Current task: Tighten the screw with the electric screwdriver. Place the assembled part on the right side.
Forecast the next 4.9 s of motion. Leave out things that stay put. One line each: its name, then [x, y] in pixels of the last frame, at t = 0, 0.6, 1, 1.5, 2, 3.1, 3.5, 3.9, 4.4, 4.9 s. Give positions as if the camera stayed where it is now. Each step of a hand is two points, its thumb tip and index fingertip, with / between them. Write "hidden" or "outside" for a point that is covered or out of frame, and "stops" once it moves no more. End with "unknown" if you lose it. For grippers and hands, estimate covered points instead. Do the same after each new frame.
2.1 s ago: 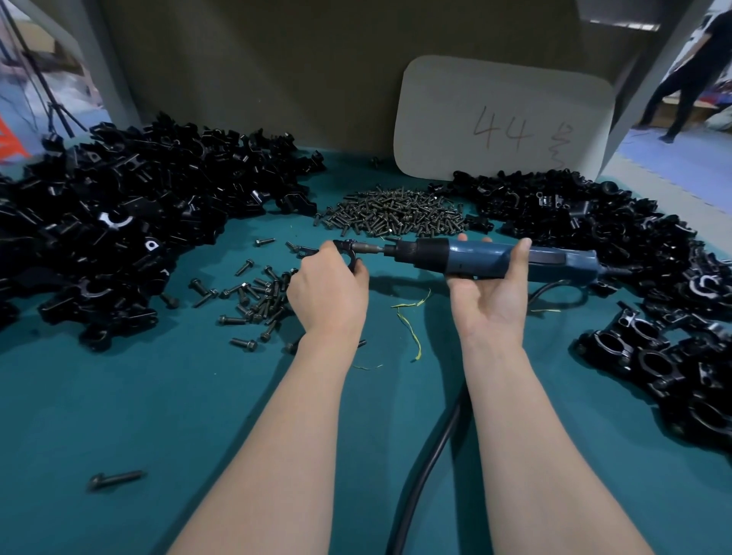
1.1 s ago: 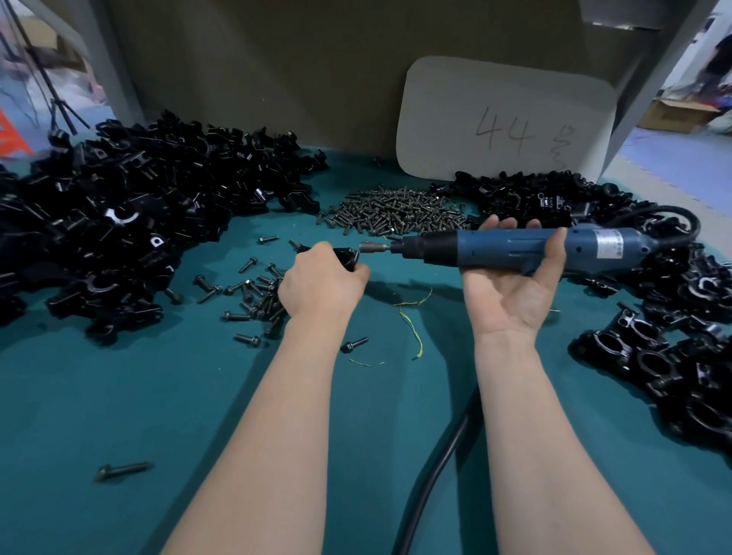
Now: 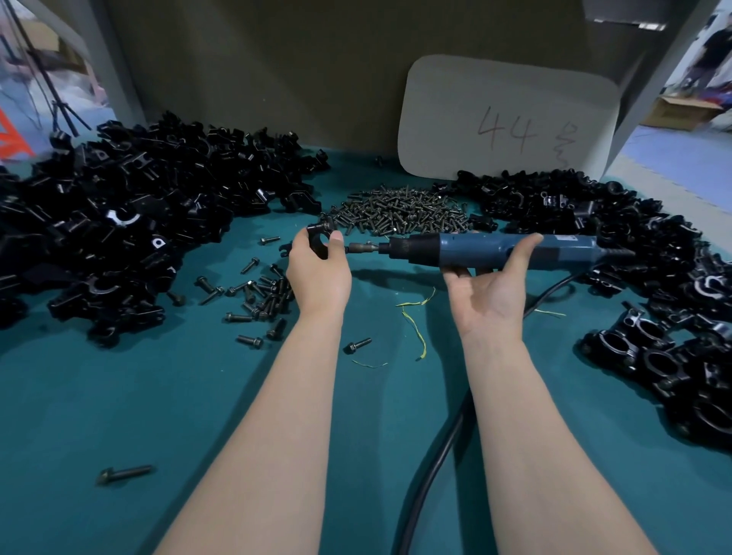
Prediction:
blue electric screwdriver: [492, 249] [489, 245] [487, 242] [489, 239] [488, 238] [484, 229] [504, 235] [486, 262] [493, 267] [475, 296]
assembled black ring clamp: [319, 239] [322, 240] [323, 243] [318, 237] [322, 236] [324, 242] [334, 253] [339, 238] [430, 231] hidden
left hand: [331, 228]/[319, 228] [335, 231]/[330, 235] [336, 233]/[329, 235] [329, 218]/[324, 226] [338, 213]/[336, 230] [335, 230]/[311, 226] [348, 243]/[341, 262] [359, 227]/[337, 223] [442, 230]/[443, 211] [574, 317]/[584, 289]
right hand: [531, 232]/[496, 230] [506, 227]/[487, 227] [499, 228]/[482, 224] [499, 225]/[481, 220] [502, 225]/[481, 221] [501, 221]/[480, 210] [532, 213]/[498, 205] [482, 239]/[524, 233] [467, 260]/[493, 236] [612, 294]/[594, 279]

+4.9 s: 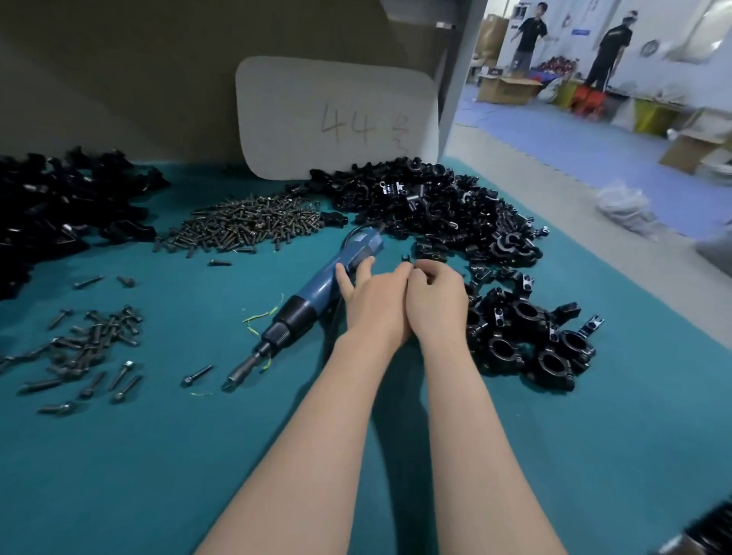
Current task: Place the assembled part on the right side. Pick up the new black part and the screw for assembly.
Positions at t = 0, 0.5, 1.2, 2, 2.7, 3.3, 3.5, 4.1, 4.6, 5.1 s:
black clamp body: hidden hidden hidden [228, 204] [350, 201] [303, 208] [243, 225] [203, 273] stops
black half-ring clamp cap: hidden hidden hidden hidden hidden [355, 212] [281, 219] [212, 259] stops
left hand: [404, 294]/[411, 268] [408, 291]/[412, 295] [11, 237]/[8, 225] [246, 208]/[235, 195] [342, 202]/[344, 191] [310, 211]/[312, 199] [265, 230]/[254, 204] [217, 267]/[217, 257] [221, 264]/[215, 250] [213, 260]/[212, 251]
right hand: [424, 269]/[414, 258] [426, 254]/[419, 244] [123, 244]/[116, 232] [225, 176]/[241, 179] [408, 258]/[412, 248] [360, 198]/[358, 195] [291, 207]/[286, 213] [213, 239]/[209, 243] [214, 242]/[214, 244] [217, 244]/[212, 244]

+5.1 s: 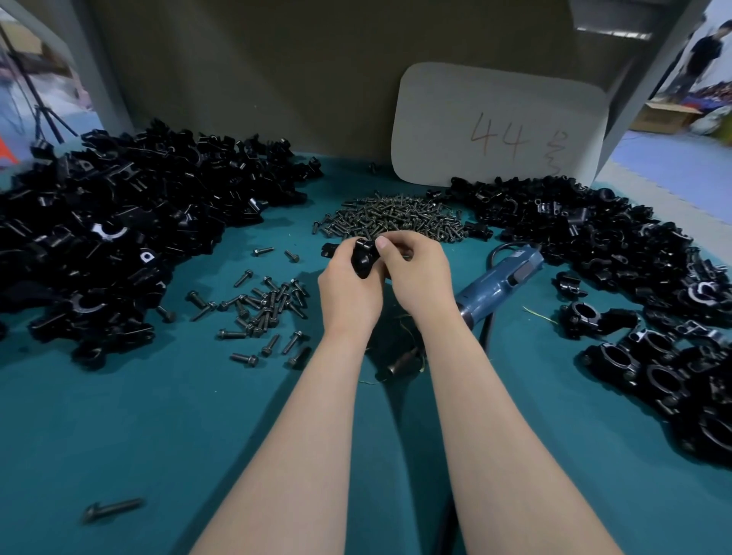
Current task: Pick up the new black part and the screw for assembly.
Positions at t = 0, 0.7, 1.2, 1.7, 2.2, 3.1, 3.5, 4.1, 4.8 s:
black clamp body: [361, 259] [339, 250] [311, 246] [323, 247] [355, 257] [350, 258] [344, 254] [329, 246] [333, 243]
black half-ring clamp cap: [369, 251] [347, 242] [318, 234] [330, 236] [366, 249] [357, 254] [351, 250] [337, 239] [344, 247]
dark metal screw: hidden hidden hidden [368, 249] [382, 240] [357, 242] [353, 237] [340, 229] [329, 230]
left hand: [376, 250]/[375, 242] [361, 239]/[362, 242] [326, 234]/[326, 236] [340, 234]/[343, 241] [379, 243]/[378, 253] [359, 246]/[358, 258] [356, 237]/[355, 256] [348, 229]/[349, 241] [343, 233]/[341, 237]
right hand: [382, 236]/[375, 235] [402, 238]/[390, 232] [351, 237]/[368, 212] [383, 253]/[372, 246] [391, 240]/[384, 235] [361, 230]/[359, 231] [359, 227]/[356, 226] [399, 223]/[398, 218] [386, 234]/[380, 231]

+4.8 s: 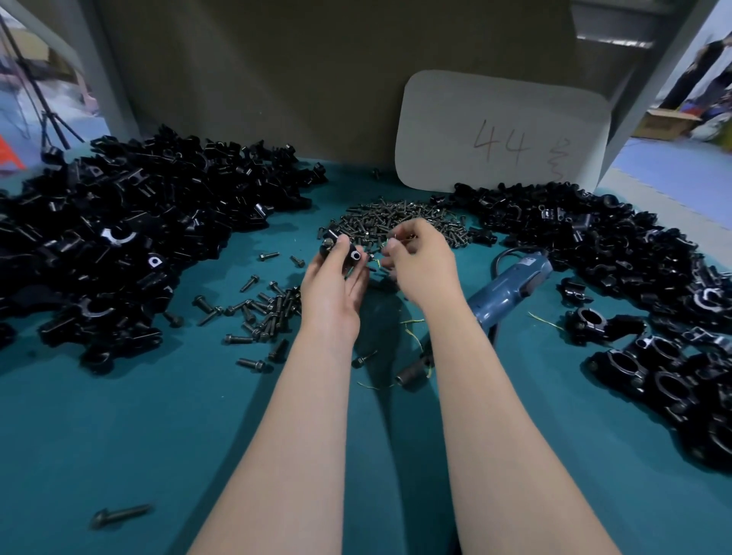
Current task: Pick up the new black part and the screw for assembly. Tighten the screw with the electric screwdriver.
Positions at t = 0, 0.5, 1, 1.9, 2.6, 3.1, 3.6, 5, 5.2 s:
blue electric screwdriver: [488, 307] [488, 307] [488, 307] [488, 307] [488, 307] [488, 307] [488, 307] [486, 298] [507, 267]
black clamp body: [339, 248] [333, 245] [323, 251] [339, 252] [338, 254] [349, 253] stops
black half-ring clamp cap: [350, 253] [342, 240] [331, 244] [348, 245] [347, 247] [358, 246] [359, 251] [355, 245] [355, 246]
dark metal screw: [335, 236] [343, 232] hidden hidden hidden hidden [363, 241] hidden hidden
dark metal screw: [381, 254] [369, 255] [350, 259] hidden [369, 260] [379, 254] hidden hidden hidden
left hand: [349, 238]/[347, 242] [356, 233]/[349, 235] [343, 236]/[335, 240] [363, 236]/[357, 241] [358, 236]/[360, 247] [370, 243]/[364, 245] [363, 239]/[350, 245] [363, 243]/[362, 249] [362, 243]/[361, 250]
right hand: [392, 240]/[386, 236] [379, 245]/[374, 247] [355, 254]/[348, 254] [371, 244]/[378, 271] [375, 251]/[364, 250] [382, 247]/[380, 249] [371, 234]/[370, 231] [471, 282]/[522, 283] [499, 248]/[502, 260]

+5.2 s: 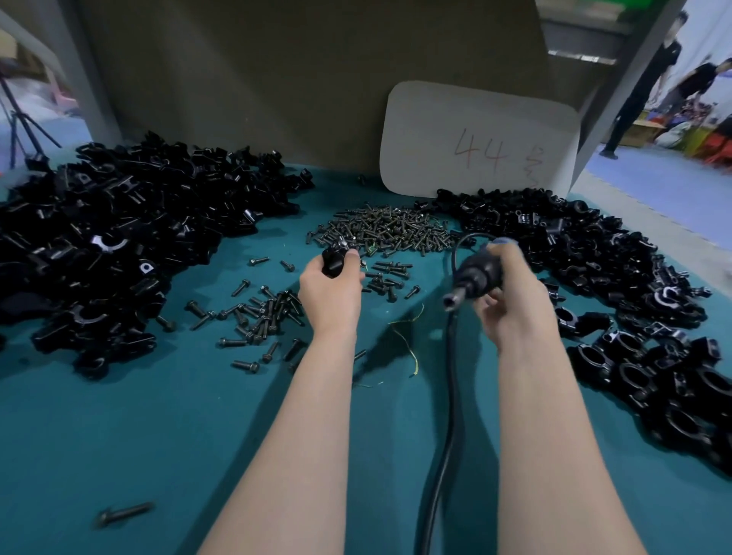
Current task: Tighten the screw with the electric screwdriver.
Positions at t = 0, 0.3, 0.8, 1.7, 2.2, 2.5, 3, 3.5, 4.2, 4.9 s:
blue electric screwdriver: [486, 269] [478, 258] [475, 275] [473, 275] [471, 273] [470, 272] [469, 270] [480, 253] [492, 249] [480, 252]
black clamp body: [335, 259] [332, 262] [331, 269] [335, 266] [334, 266] [334, 266] [335, 266] [336, 280] [340, 279] [317, 250]
black half-ring clamp cap: [344, 251] [342, 258] [340, 267] [344, 265] [343, 265] [343, 265] [344, 265] hidden hidden [325, 245]
dark metal screw: hidden [366, 273] hidden hidden hidden hidden hidden hidden hidden [349, 261]
left hand: [351, 248]/[350, 255] [346, 249]/[342, 259] [344, 265]/[325, 265] [342, 265]/[324, 267] [343, 266]/[326, 269] [344, 266]/[325, 268] [343, 265]/[327, 269] [348, 269]/[328, 290] [351, 269]/[332, 294] [332, 249]/[328, 247]
right hand: [479, 252]/[482, 263] [483, 225]/[475, 234] [525, 252]/[490, 250] [518, 253]/[486, 250] unknown

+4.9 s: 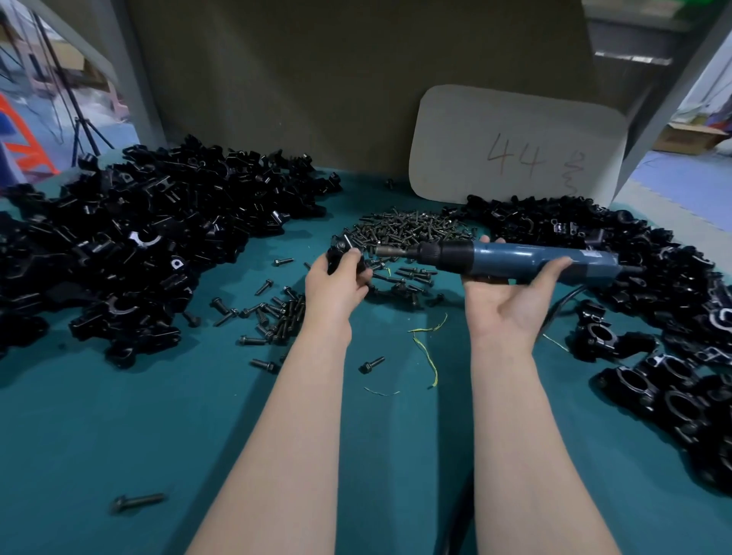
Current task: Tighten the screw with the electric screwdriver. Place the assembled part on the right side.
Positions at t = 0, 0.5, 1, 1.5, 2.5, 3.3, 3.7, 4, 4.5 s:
blue electric screwdriver: [509, 261] [503, 267] [496, 262] [499, 263] [509, 218] [497, 204] [477, 306] [462, 318] [451, 331]
black clamp body: [340, 253] [331, 254] [335, 261] [337, 262] [342, 261] [374, 352] [374, 352] [372, 353] [402, 284]
black half-ring clamp cap: [348, 248] [339, 248] [343, 255] [345, 256] [350, 253] [372, 322] [384, 359] [383, 360] [411, 288]
left hand: [355, 252]/[352, 251] [346, 245]/[348, 249] [348, 247]/[347, 258] [348, 247]/[345, 256] [356, 251]/[362, 263] [367, 270]/[374, 292] [396, 272]/[370, 291] [390, 321]/[357, 317] [402, 240]/[378, 244]
right hand: [559, 245]/[518, 233] [557, 249]/[513, 236] [538, 244]/[505, 241] [539, 246]/[510, 242] [528, 188]/[519, 188] [511, 149]/[480, 159] [463, 266]/[503, 255] [447, 279]/[495, 257] [422, 238]/[418, 249]

